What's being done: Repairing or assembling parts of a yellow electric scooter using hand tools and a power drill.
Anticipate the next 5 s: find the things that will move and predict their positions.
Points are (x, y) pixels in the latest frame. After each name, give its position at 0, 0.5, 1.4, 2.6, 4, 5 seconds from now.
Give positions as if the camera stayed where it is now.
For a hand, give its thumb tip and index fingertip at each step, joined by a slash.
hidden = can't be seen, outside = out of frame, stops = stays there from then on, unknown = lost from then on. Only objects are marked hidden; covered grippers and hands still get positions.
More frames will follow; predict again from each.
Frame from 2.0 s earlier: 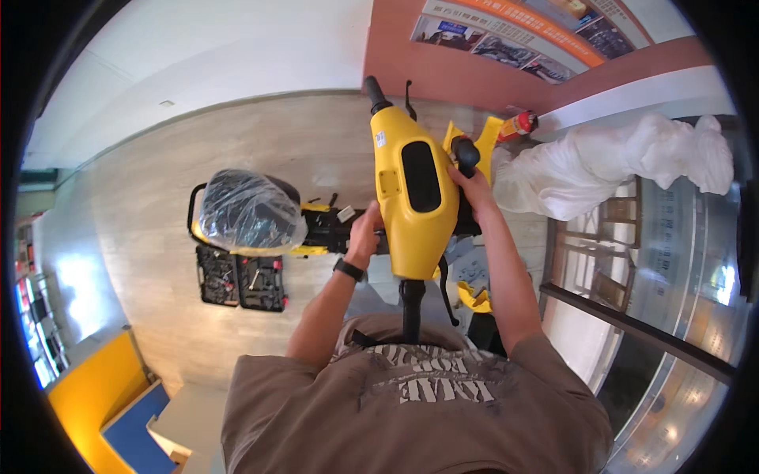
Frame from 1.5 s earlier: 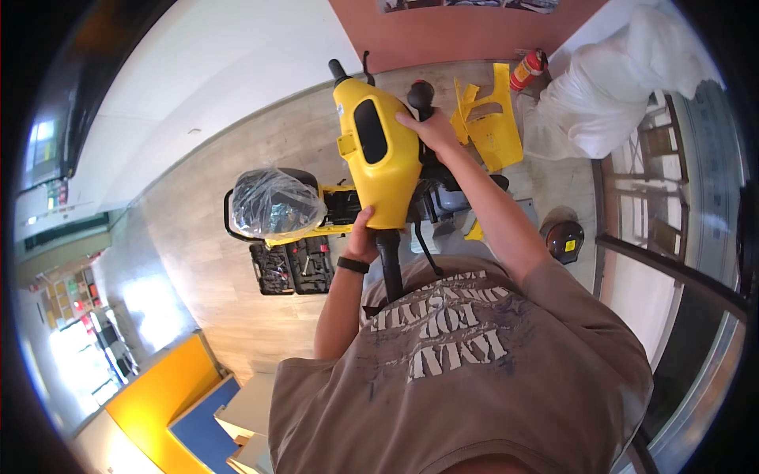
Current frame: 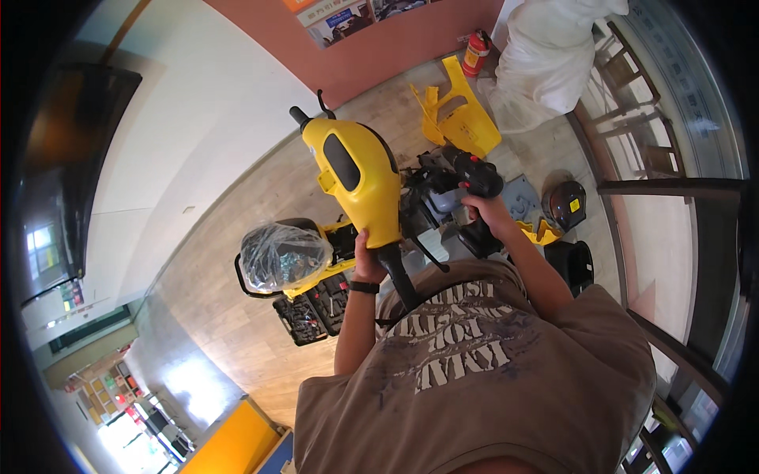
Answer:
black cordless power drill: (478, 187) (487, 196) (487, 206) (499, 193) (398, 111) (451, 128)
scooter handlebar with yellow cover: (356, 178) (353, 180) (350, 184) (364, 164) (365, 156) (372, 152)
left hand: (362, 229)/(387, 217) (356, 231)/(382, 219) (353, 236)/(385, 229) (393, 209)/(415, 205) (399, 204)/(427, 194) (416, 201)/(438, 197)
right hand: (463, 200)/(460, 186) (475, 206)/(483, 194) (475, 213)/(470, 205) (473, 209)/(483, 183) (389, 135)/(403, 114) (434, 147)/(448, 139)

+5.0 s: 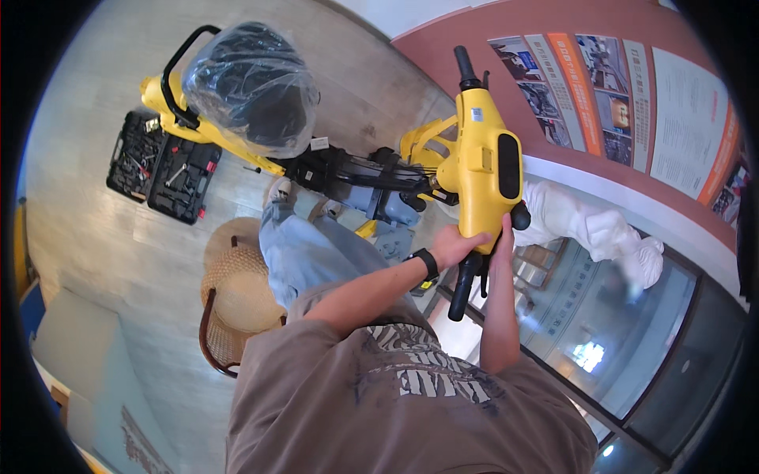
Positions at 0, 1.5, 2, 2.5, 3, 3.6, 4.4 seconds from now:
black cordless power drill: (519, 218) (522, 236) (526, 248) (518, 260) (497, 283) (464, 314) (420, 301)
scooter handlebar with yellow cover: (486, 168) (489, 174) (483, 171) (461, 131) (451, 147) stops
left hand: (487, 237)/(474, 238) (488, 246)/(474, 245) (476, 243)/(466, 245) (431, 204)/(429, 212) (432, 178)/(430, 185) (406, 167)/(410, 175) (426, 180)/(423, 183)
right hand: (506, 214)/(497, 210) (515, 230)/(499, 224) (521, 235)/(510, 243) (531, 275)/(545, 251) (491, 315)/(511, 301) (479, 300)/(500, 281) (414, 296)/(413, 297)

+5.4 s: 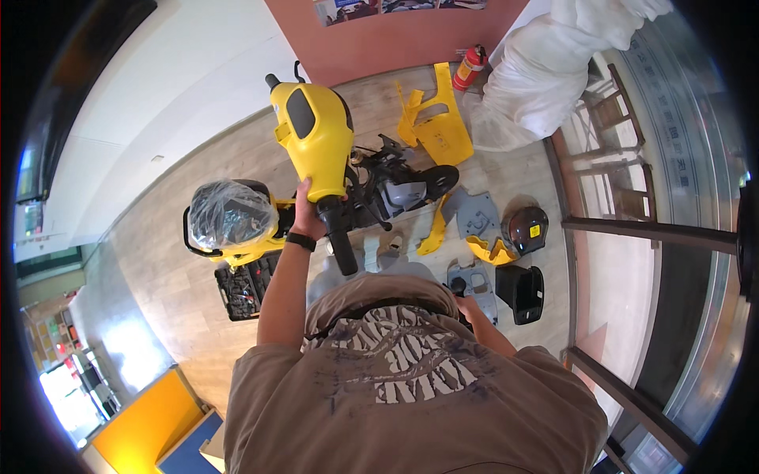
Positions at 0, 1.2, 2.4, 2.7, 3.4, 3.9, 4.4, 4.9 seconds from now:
black cordless power drill: (458, 289) (431, 284) (428, 272) (429, 273) (417, 268) (415, 273) (411, 280) (406, 291)
scooter handlebar with yellow cover: (314, 134) (311, 137) (345, 157) (333, 155) (331, 158) (326, 157) (332, 152) (315, 165)
left hand: (307, 176)/(333, 174) (293, 178)/(325, 183) (312, 192)/(325, 179) (303, 170)/(322, 160) (307, 163)/(326, 162) (299, 157)/(320, 157) (308, 146)/(340, 169) (315, 148)/(338, 179)
right hand: (452, 298)/(456, 307) (427, 290)/(435, 295) (428, 281)/(439, 278) (422, 282)/(434, 282) (415, 279)/(426, 273) (383, 190)/(369, 180) (338, 143)/(328, 142) (356, 171)/(331, 165)

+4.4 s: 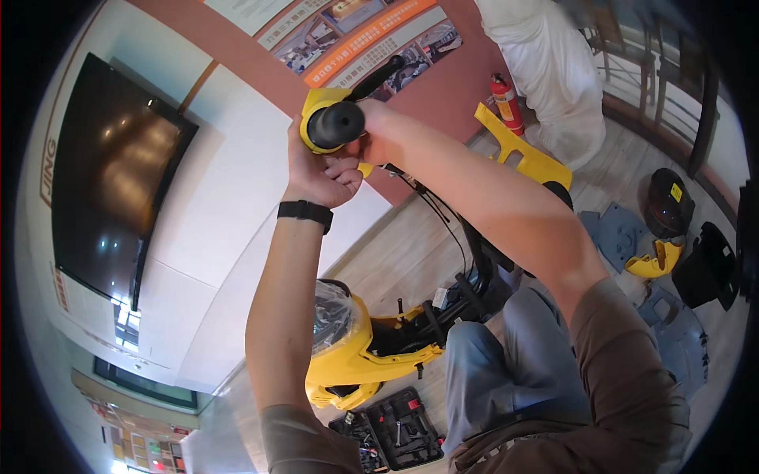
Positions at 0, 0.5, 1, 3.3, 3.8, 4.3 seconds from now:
scooter handlebar with yellow cover: (332, 116) (314, 132) (303, 140) hidden hidden (351, 90)
left hand: (299, 114)/(350, 131) (304, 109)/(354, 146) (304, 105)/(342, 153) (426, 441)/(430, 440) (421, 433)/(419, 434) (416, 437)/(419, 436)
right hand: (333, 105)/(325, 110) (354, 103)/(334, 127) (328, 89)/(333, 116) unknown

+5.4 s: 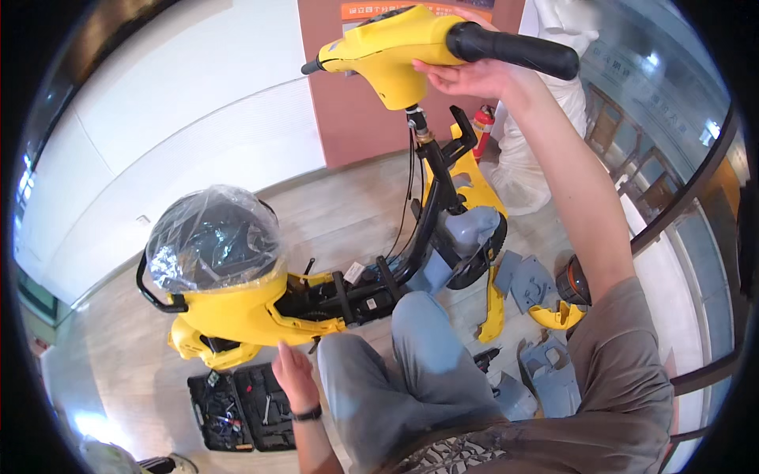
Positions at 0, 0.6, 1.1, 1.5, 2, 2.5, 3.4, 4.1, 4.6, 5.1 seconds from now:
scooter handlebar with yellow cover: (391, 50) (406, 58) (407, 51) (398, 48) (400, 47) (395, 50) (402, 50) (399, 55) (385, 51) (373, 49)
left hand: (282, 341)/(295, 361) (365, 151)/(366, 150) (342, 29)/(346, 69) (348, 32)/(348, 57) (332, 45)/(350, 74) (335, 50)/(368, 73) (351, 52)/(367, 80) (343, 35)/(356, 55) unknown
right hand: (455, 16)/(429, 35) (461, 4)/(434, 24) (458, 17)/(430, 38) (454, 16)/(429, 36) (454, 16)/(429, 38) (457, 16)/(432, 37) (463, 16)/(432, 39) (505, 52)/(470, 70) (447, 239)/(433, 241) (476, 391)/(488, 389)

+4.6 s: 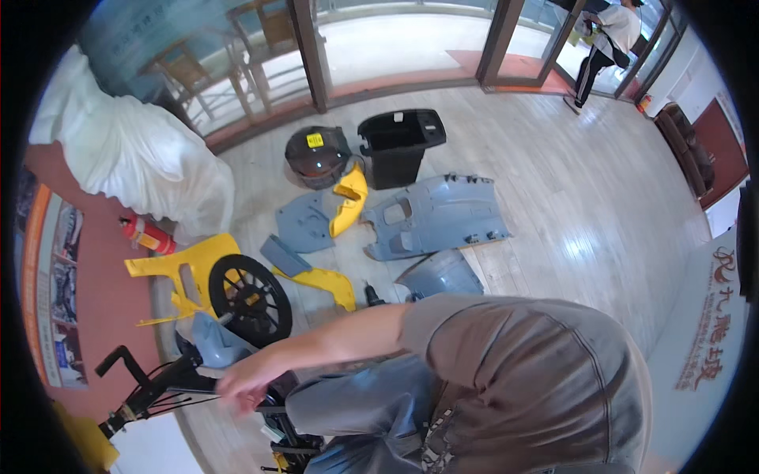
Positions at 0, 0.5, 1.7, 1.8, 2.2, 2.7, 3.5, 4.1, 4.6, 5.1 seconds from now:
right hand: (223, 403)/(227, 408) (414, 308)/(416, 294) (309, 397)/(309, 395) (310, 391)/(311, 389) (314, 395)/(314, 392) (311, 390)/(310, 389) (301, 390)/(301, 389) (281, 373)/(281, 379) (308, 380)/(302, 381) (309, 383)/(306, 380)

